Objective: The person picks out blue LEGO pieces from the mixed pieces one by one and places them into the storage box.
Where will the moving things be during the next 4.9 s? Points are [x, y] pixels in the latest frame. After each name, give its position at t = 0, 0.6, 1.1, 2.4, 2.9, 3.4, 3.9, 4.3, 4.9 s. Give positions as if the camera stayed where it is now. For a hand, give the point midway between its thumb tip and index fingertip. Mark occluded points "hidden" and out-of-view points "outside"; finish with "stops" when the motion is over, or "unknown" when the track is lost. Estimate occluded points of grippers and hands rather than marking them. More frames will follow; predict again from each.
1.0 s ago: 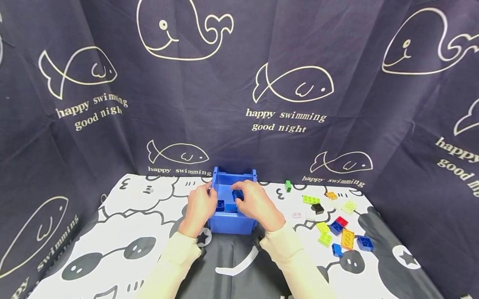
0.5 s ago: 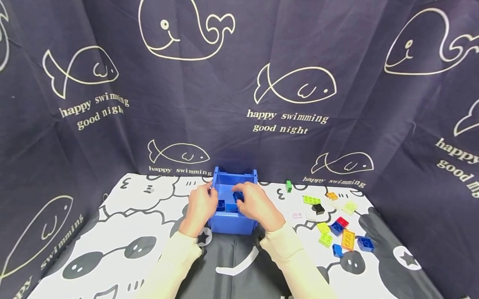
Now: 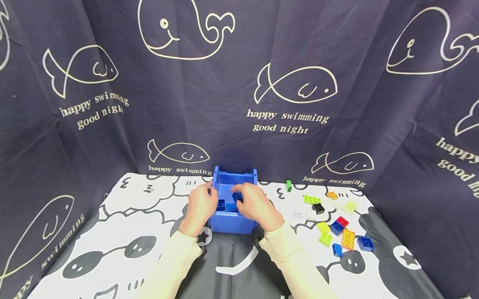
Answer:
right hand: [239, 197] [237, 199] [237, 198] [276, 179] [314, 181] [350, 195] [345, 224] [341, 233] [340, 233]

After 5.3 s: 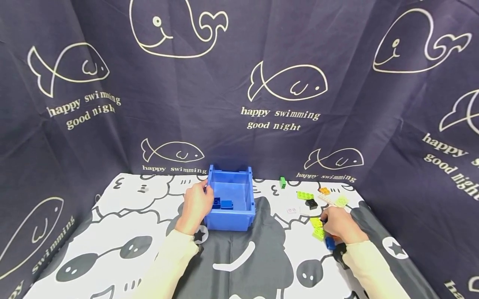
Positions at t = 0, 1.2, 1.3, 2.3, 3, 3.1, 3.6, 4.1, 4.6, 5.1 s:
dark blue square LEGO brick: [326, 219] [329, 192] [327, 189] [269, 167] [242, 173] [238, 176] [229, 191] [226, 196] hidden hidden
right hand: [331, 225] [329, 194] [326, 191] [268, 168] [242, 175] [239, 178] [234, 193] [232, 196] stops

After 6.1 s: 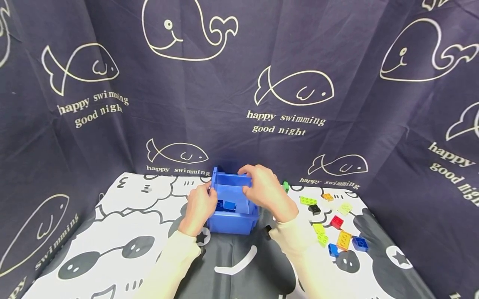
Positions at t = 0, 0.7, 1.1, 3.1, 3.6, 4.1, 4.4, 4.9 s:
dark blue square LEGO brick: [360, 243] [360, 243] [360, 243] hidden hidden [363, 232] [364, 227] [357, 214]
right hand: [247, 182] [309, 193] [356, 207] unknown

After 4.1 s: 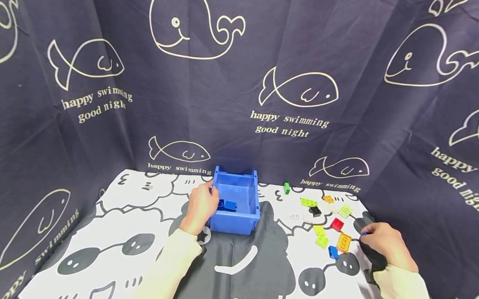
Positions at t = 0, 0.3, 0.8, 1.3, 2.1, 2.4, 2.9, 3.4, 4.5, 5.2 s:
dark blue square LEGO brick: [364, 234] [365, 230] [359, 217] [326, 191] [286, 172] [267, 169] [243, 176] [231, 184] hidden hidden
right hand: [370, 238] [371, 234] [361, 218] [327, 192] [287, 174] [268, 170] [244, 178] [233, 187] [229, 194] [244, 186]

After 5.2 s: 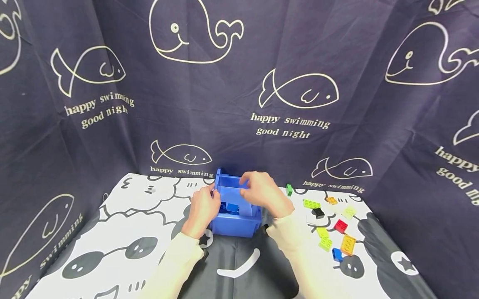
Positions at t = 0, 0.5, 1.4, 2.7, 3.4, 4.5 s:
small bright blue LEGO brick: [338, 254] [338, 254] [338, 254] hidden [338, 236] [304, 191]
right hand: [245, 189] [281, 199] [346, 235] [341, 257] [345, 242] [306, 194]

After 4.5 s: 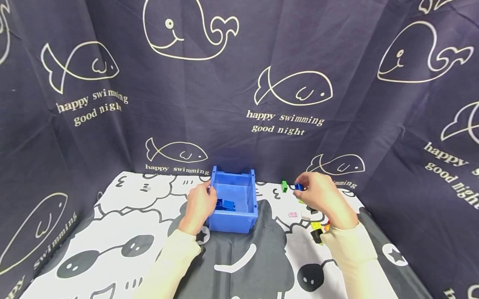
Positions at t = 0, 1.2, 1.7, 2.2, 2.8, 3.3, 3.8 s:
small bright blue LEGO brick: [299, 187] [247, 170] [235, 174] [232, 183] [228, 190] [225, 196] [225, 196]
right hand: [301, 189] [249, 172] [239, 177] [237, 187] [235, 191] stops

